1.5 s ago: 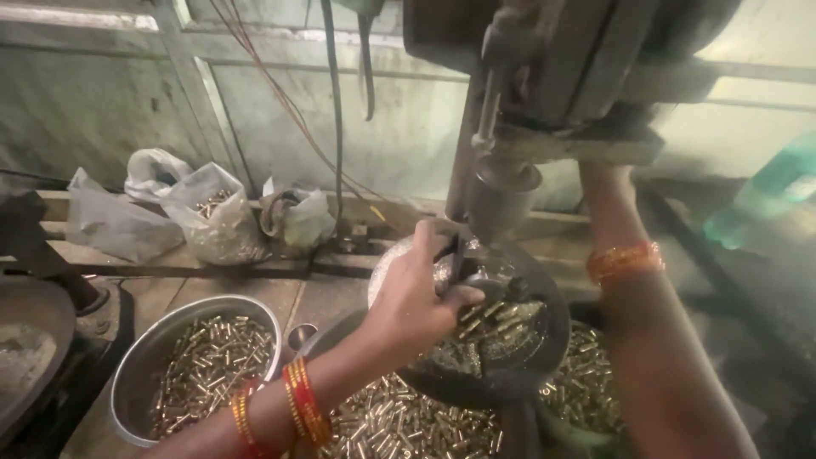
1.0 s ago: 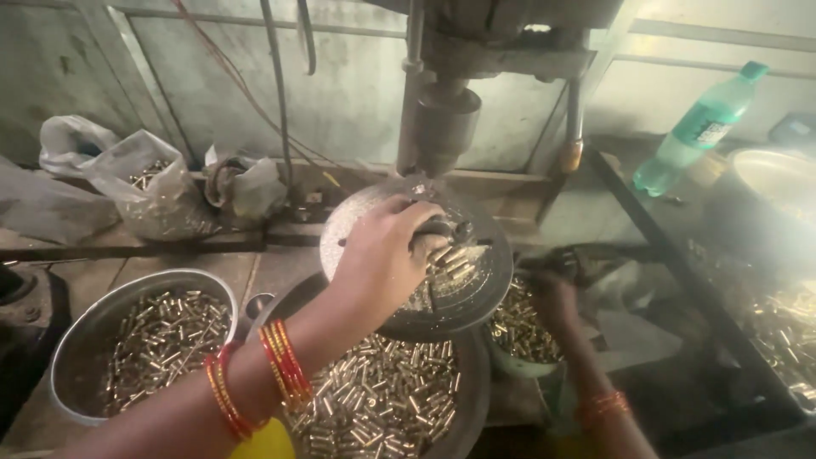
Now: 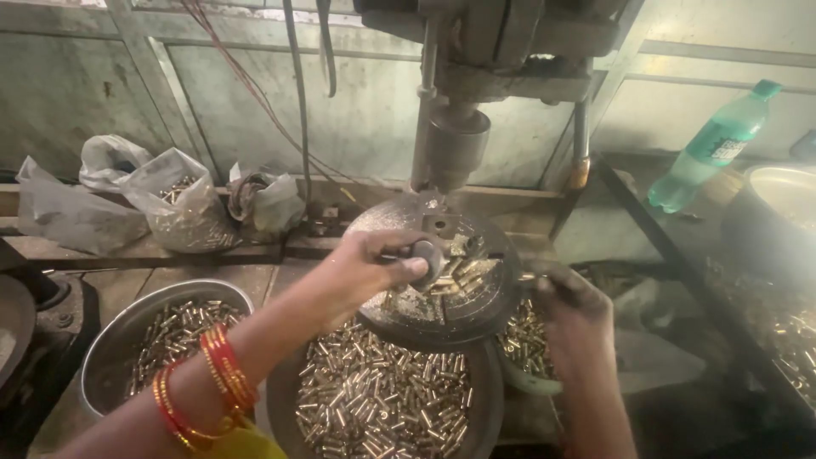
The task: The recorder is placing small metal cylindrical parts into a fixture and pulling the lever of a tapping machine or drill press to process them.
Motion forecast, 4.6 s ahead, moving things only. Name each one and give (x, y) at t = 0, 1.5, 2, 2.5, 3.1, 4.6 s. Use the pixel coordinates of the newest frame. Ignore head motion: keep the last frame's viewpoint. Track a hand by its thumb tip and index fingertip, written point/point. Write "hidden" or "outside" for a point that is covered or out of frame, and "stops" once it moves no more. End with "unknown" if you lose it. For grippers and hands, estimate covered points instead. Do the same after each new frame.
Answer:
round metal holder jig: (426, 260) (424, 248) (432, 243) (444, 243) (422, 246) (431, 248)
drill press feed lever: (581, 143) (566, 107) (585, 112) (575, 145) stops
small brass pins: (529, 278) hidden hidden hidden hidden (460, 251)
left hand: (424, 271)/(439, 252) (433, 245)/(416, 183) (441, 240)/(413, 191) (449, 254)/(449, 234) (428, 261)/(431, 228) (428, 257)/(424, 235)
right hand: (541, 282)/(530, 265) (558, 105)/(564, 84) (578, 107)/(584, 93) (533, 351)/(534, 342) (558, 316)/(564, 306) (478, 272)/(474, 249)

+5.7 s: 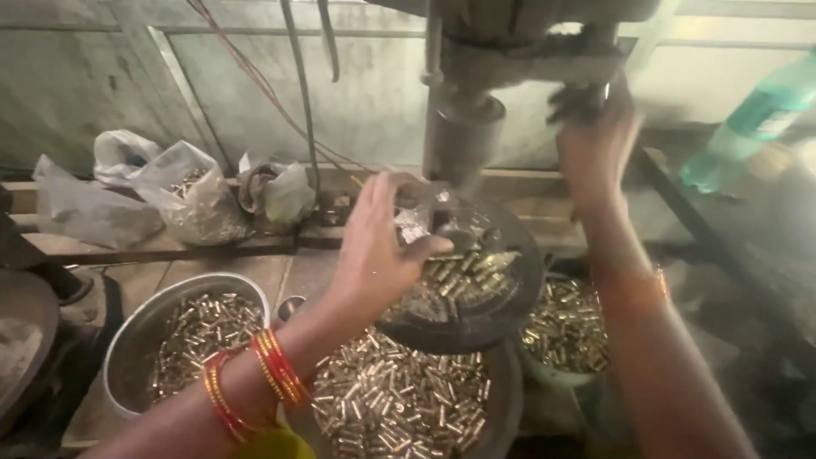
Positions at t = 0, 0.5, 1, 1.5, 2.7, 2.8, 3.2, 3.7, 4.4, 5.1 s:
round metal holder jig: (453, 240) (447, 231) (449, 230) (440, 235) (442, 226) (445, 223) (444, 230) (457, 235) (439, 228) (444, 229)
drill press feed lever: (603, 97) (604, 108) (604, 108) (604, 108) (604, 108) (604, 108) (597, 39) (614, 108) (612, 98) (612, 98)
left hand: (447, 237)/(418, 185) (448, 241)/(452, 217) (456, 239)/(460, 214) (433, 246)/(448, 221) (443, 231)/(447, 202) (441, 227)/(408, 163) (437, 229)/(420, 174) (448, 236)/(418, 181) (450, 243)/(455, 218) (451, 234)/(464, 196)
right hand: (572, 99)/(585, 68) (586, 298)/(584, 281) (558, 288)/(548, 279) (542, 249)/(540, 234) (497, 252)/(488, 235) (518, 238)/(517, 227) (566, 49)/(582, 9) (580, 103)/(568, 124) (522, 312)/(520, 295) (540, 313)/(536, 303)

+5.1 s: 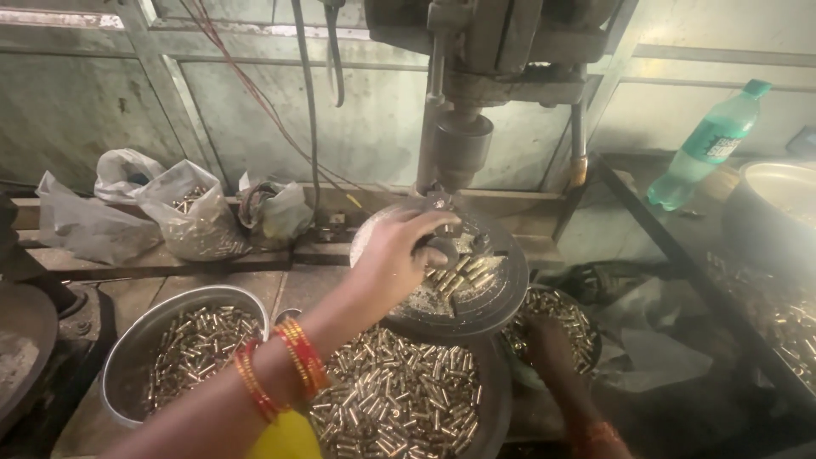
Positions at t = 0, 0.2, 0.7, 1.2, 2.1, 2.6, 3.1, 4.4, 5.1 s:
round metal holder jig: (439, 250) (447, 246) (446, 267) (451, 270) (436, 240) (451, 260) (448, 243) (449, 258) (439, 244)
small brass pins: hidden hidden (510, 272) (477, 275) hidden hidden hidden hidden hidden
left hand: (445, 255)/(457, 221) (458, 249)/(464, 228) (445, 272)/(457, 264) (446, 258)/(462, 276) (433, 240)/(409, 184) (450, 257)/(417, 222) (448, 254)/(452, 228) (444, 259)/(466, 247) (429, 244)/(417, 203)
right hand: (526, 338)/(523, 327) (542, 326)/(535, 326) (513, 284)/(515, 270) (488, 281)/(487, 258) (543, 210)/(573, 187) (550, 92)/(557, 86) (516, 293)/(513, 298) (485, 263)/(488, 253) (484, 265)/(478, 249)

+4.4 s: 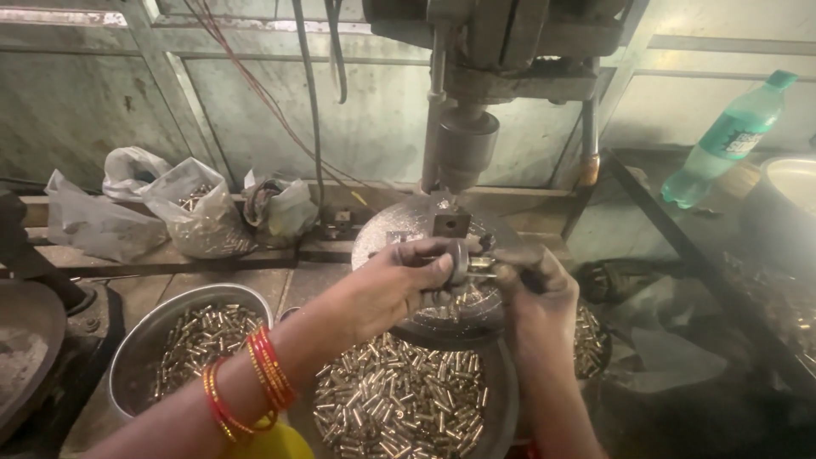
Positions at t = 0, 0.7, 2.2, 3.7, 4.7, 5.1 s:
round metal holder jig: (455, 261) (444, 246) (444, 262) (436, 255) (439, 252) (442, 241)
left hand: (449, 262)/(473, 250) (434, 247)/(422, 204) (450, 270)/(459, 256) (440, 261)/(446, 238) (439, 251)/(420, 206) (436, 250)/(444, 213)
right hand: (493, 267)/(496, 257) (491, 269)/(485, 252) (518, 313)/(514, 309) (493, 271)/(486, 251) (556, 81)/(561, 77) (548, 217)/(549, 211)

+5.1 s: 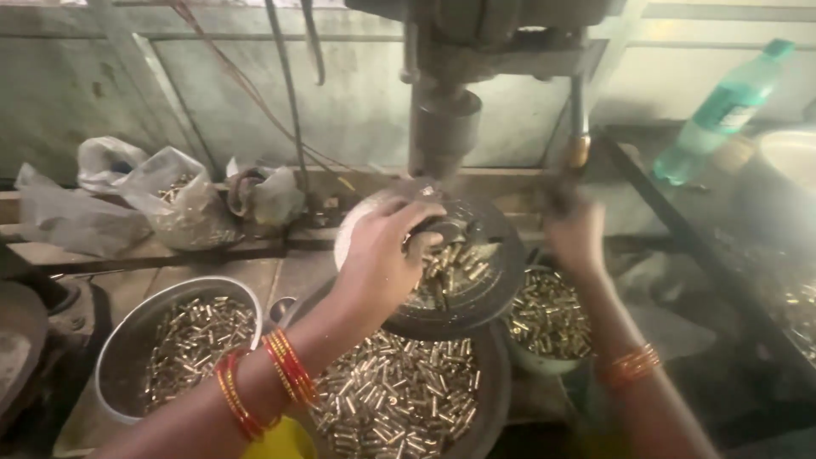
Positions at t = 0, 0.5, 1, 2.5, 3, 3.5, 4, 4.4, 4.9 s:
round metal holder jig: (436, 231) (435, 234) (406, 235) (432, 229) (438, 242) (424, 229) (423, 242) (420, 241) (434, 244)
small brass pins: hidden hidden hidden hidden hidden hidden hidden (515, 249) (469, 246)
left hand: (430, 240)/(438, 202) (445, 238)/(444, 217) (405, 244)/(410, 218) (425, 235)/(403, 169) (430, 249)/(408, 185) (430, 242)/(435, 211) (437, 258)/(442, 236) (422, 250)/(436, 228) (432, 252)/(442, 227)
right hand: (544, 201)/(545, 194) (516, 293)/(514, 291) (540, 258)/(544, 247) (538, 173)/(566, 147) (529, 57)/(534, 55) (515, 270)/(508, 268) (520, 298)/(521, 294) (528, 258)/(524, 246) (480, 248)/(477, 230)

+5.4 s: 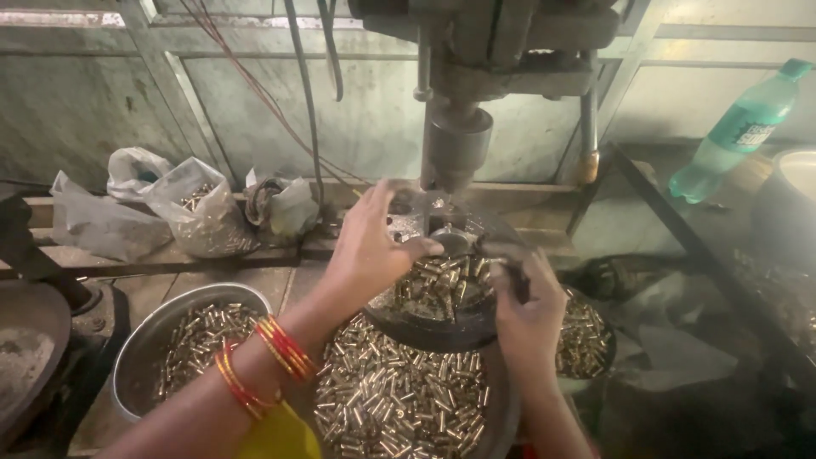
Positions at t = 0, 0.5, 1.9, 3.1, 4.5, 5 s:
round metal holder jig: (447, 244) (451, 256) (417, 245) (463, 251) (446, 247) (447, 233)
left hand: (439, 246)/(417, 191) (440, 255)/(423, 196) (426, 257)/(435, 235) (460, 250)/(473, 246) (430, 251)/(426, 187) (437, 237)/(436, 202)
right hand: (498, 265)/(498, 248) (560, 75)/(576, 59) (511, 304)/(507, 297) (505, 266)/(502, 244) (558, 62)/(563, 61) (545, 206)/(535, 196)

